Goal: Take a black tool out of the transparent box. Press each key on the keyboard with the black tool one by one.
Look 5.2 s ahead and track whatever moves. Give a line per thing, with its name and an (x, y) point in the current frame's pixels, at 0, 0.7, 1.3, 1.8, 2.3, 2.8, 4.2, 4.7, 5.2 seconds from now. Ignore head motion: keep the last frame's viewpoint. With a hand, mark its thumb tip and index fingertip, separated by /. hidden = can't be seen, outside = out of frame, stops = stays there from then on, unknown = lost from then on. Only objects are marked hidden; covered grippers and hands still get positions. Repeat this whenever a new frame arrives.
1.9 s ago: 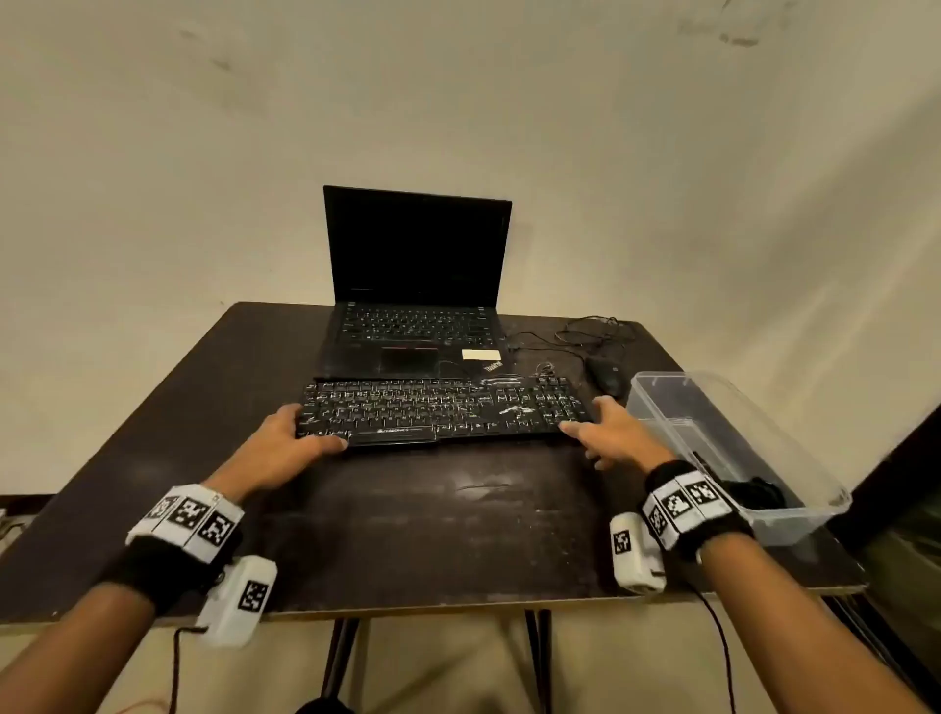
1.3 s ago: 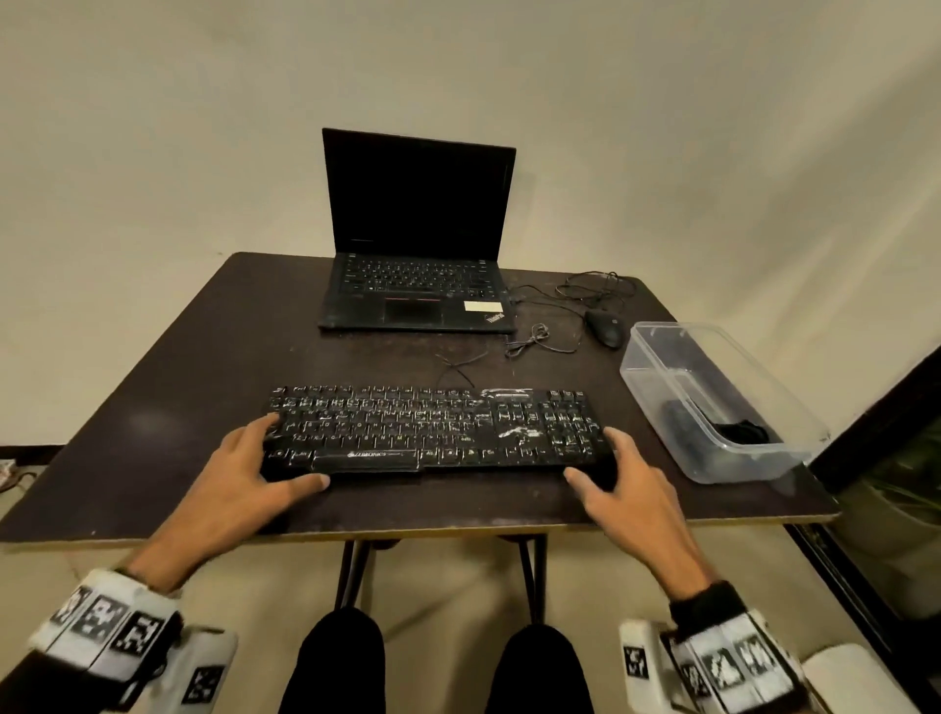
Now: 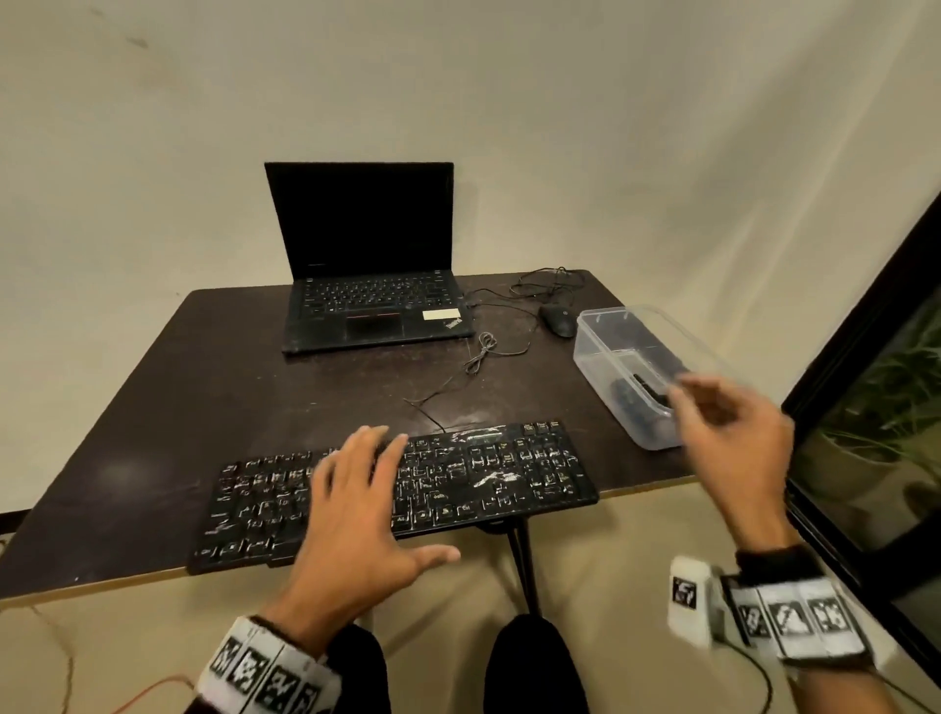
black cleaning brush tool: (656, 393) (643, 382) (655, 367) (584, 404) (573, 422) (560, 406) (539, 404) stops
left hand: (460, 557)/(405, 441) (462, 531)/(419, 414) (460, 532)/(414, 414) (459, 539)/(414, 424) (457, 541)/(408, 428) (440, 536)/(394, 439) stops
right hand: (673, 392)/(673, 380) (637, 411)/(628, 373) (637, 383)/(649, 360) (564, 400)/(599, 367) (554, 444)/(571, 407) (545, 429)/(553, 405) (530, 423)/(527, 406) (525, 426)/(514, 408) (530, 426)/(522, 410)

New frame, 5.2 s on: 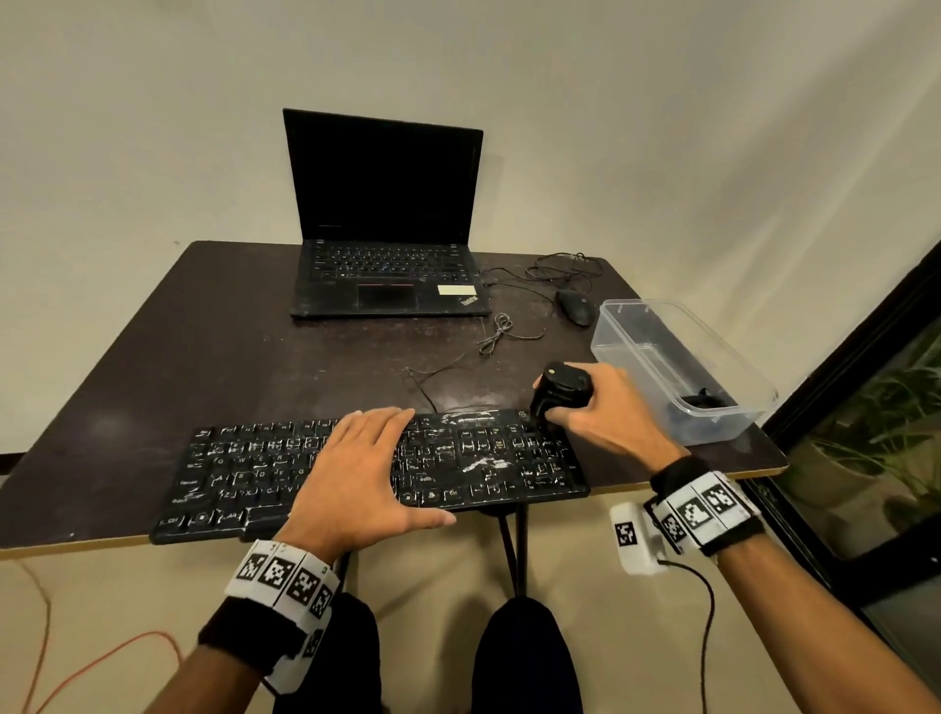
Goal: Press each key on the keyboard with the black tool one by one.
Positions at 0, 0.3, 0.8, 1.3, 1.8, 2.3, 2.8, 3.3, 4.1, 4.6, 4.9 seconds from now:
black cleaning brush tool: (559, 395) (559, 390) (544, 394) (536, 393) (548, 385) (532, 379) (523, 378) (508, 381) stops
right hand: (551, 414)/(543, 397) (550, 408)/(543, 389) (537, 417)/(529, 399) (531, 418)/(527, 401) (539, 410)/(539, 392) (522, 403)/(516, 384) (518, 404)/(506, 383) (502, 404)/(495, 385) (504, 405)/(498, 385) (499, 404)/(491, 383) (508, 407)/(503, 390)

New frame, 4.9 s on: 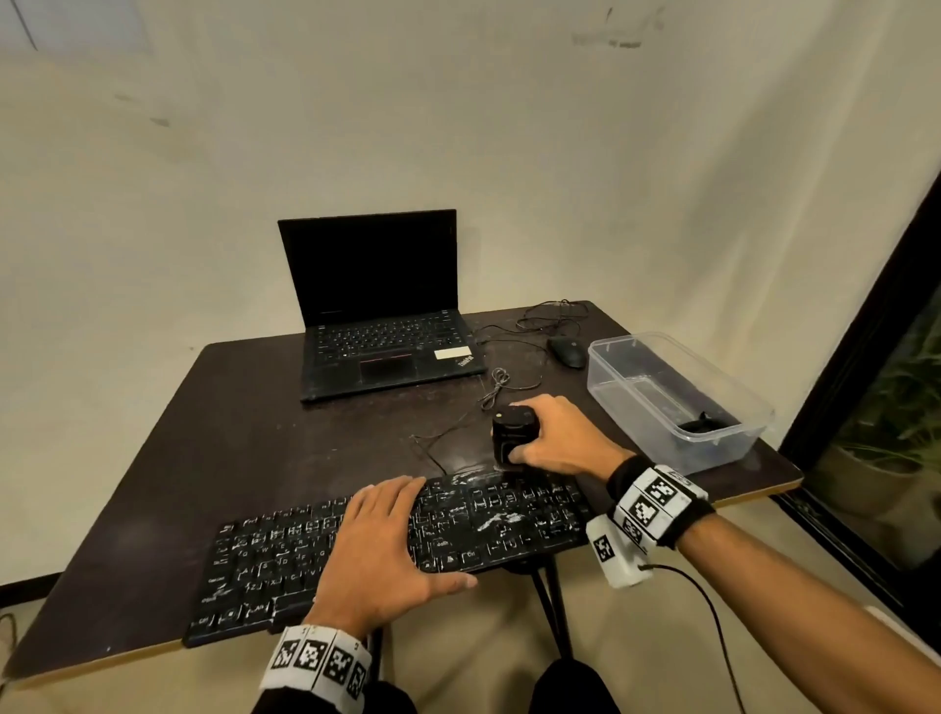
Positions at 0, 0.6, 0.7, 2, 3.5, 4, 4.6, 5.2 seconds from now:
black cleaning brush tool: (513, 437) (515, 436) (501, 455) (466, 454) (466, 443) (485, 434) (534, 434) (565, 434)
right hand: (514, 460)/(507, 444) (510, 461)/(503, 439) (502, 480)/(490, 457) (465, 476)/(456, 456) (463, 471)/(461, 446) (483, 460)/(479, 438) (528, 462)/(522, 438) (560, 464)/(554, 437)

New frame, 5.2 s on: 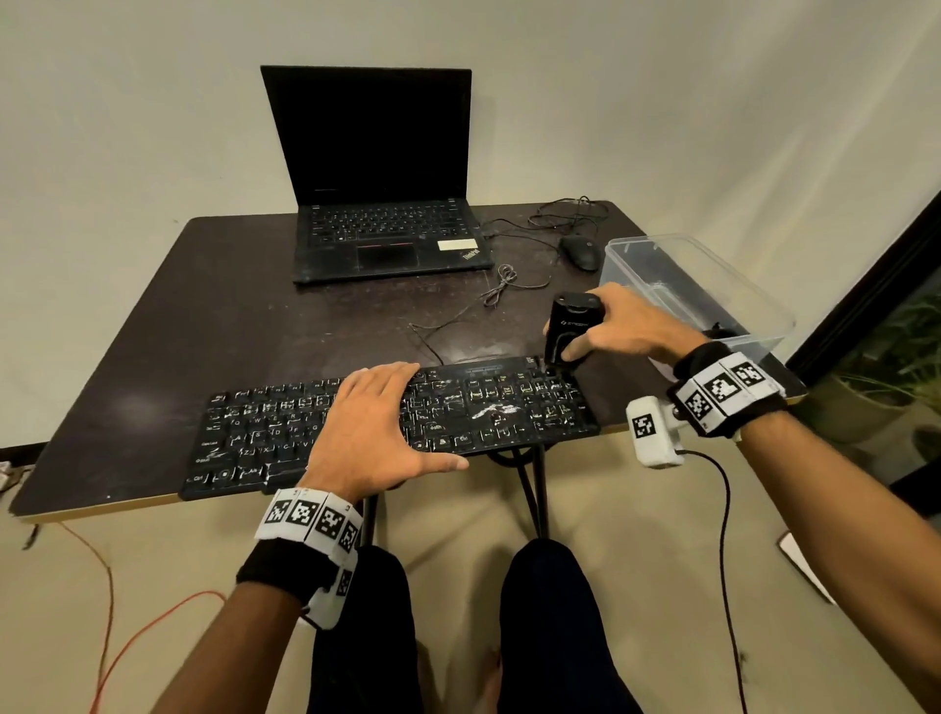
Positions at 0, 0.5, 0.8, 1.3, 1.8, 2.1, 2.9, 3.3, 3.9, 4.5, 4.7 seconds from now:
black cleaning brush tool: (570, 330) (577, 338) (580, 338) (573, 338) (563, 338) (557, 335) (543, 336) (536, 345) (513, 347) (508, 345) (499, 349)
right hand: (562, 360)/(558, 333) (579, 366)/(554, 342) (585, 365)/(559, 342) (575, 367)/(550, 342) (559, 369)/(537, 341) (545, 368)/(528, 339) (539, 369)/(520, 340) (532, 376)/(510, 348) (514, 372)/(492, 347) (502, 380)/(489, 354) (494, 381)/(481, 354)

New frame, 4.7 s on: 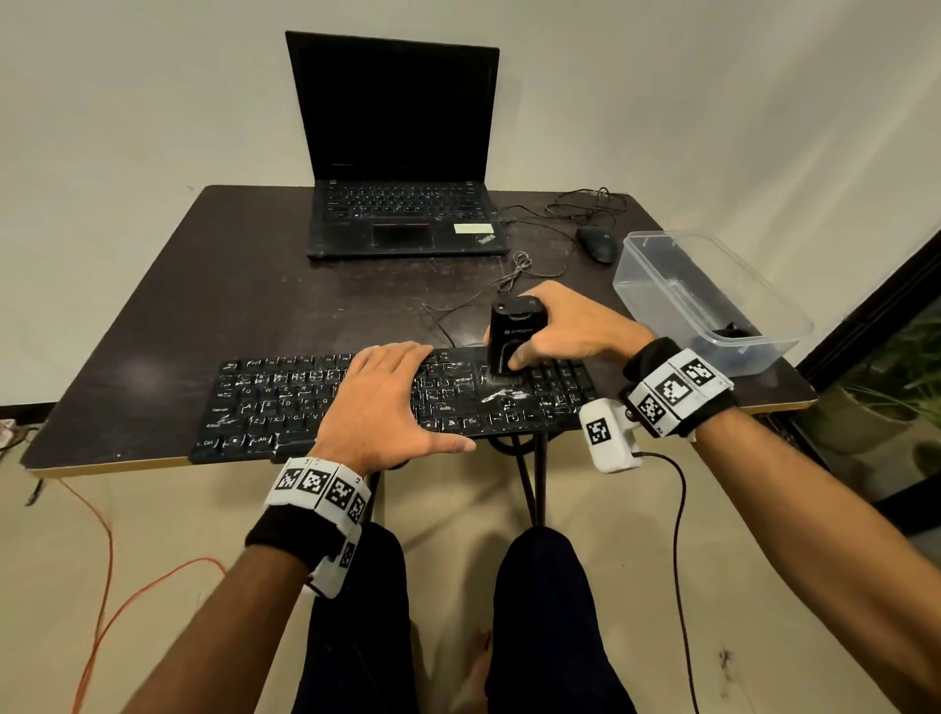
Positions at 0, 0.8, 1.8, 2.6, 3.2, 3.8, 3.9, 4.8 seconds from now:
black cleaning brush tool: (515, 334) (502, 327) (505, 330) (505, 341) (541, 328) (580, 327) (580, 325) (601, 340)
right hand: (508, 366)/(495, 339) (498, 357)/(486, 331) (497, 363)/(487, 328) (500, 368)/(491, 342) (537, 357)/(529, 335) (570, 359)/(560, 331) (572, 353)/(561, 325) (595, 372)/(575, 344)

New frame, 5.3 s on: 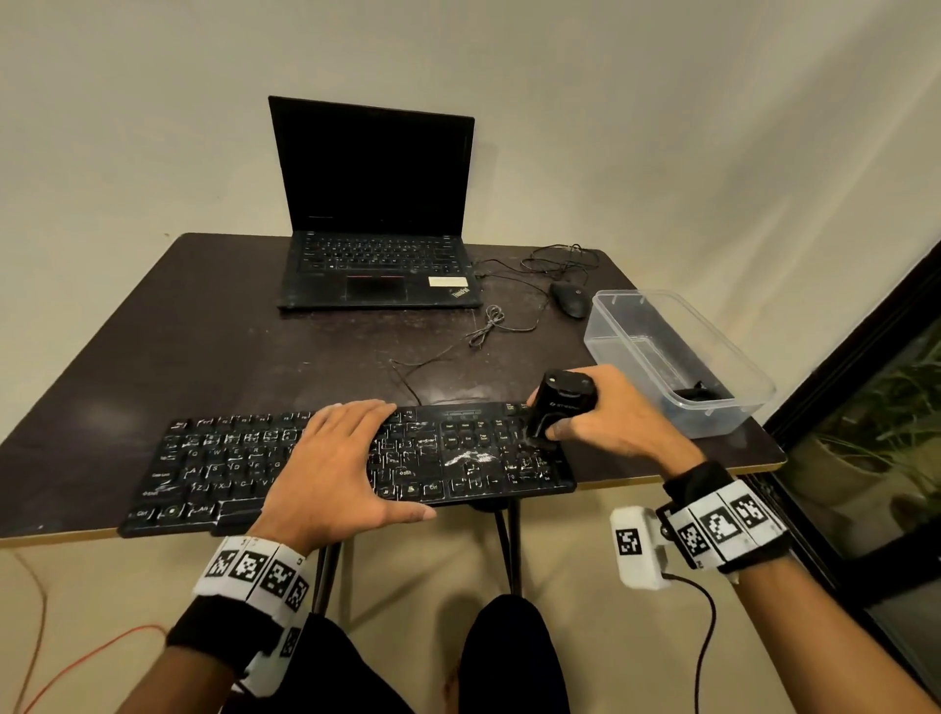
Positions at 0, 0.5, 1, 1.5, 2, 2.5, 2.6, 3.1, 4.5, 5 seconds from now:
black cleaning brush tool: (559, 406) (565, 419) (534, 423) (521, 414) (490, 418) (468, 428) (467, 426) (462, 447) (599, 443) (575, 454)
right hand: (550, 440)/(531, 409) (552, 449)/(535, 420) (533, 449)/(511, 424) (521, 442)/(510, 422) (486, 447)/(493, 439) (460, 464)/(453, 438) (458, 461)/(451, 435) (462, 484)/(443, 455) (586, 465)/(580, 444) (563, 484)/(556, 455)

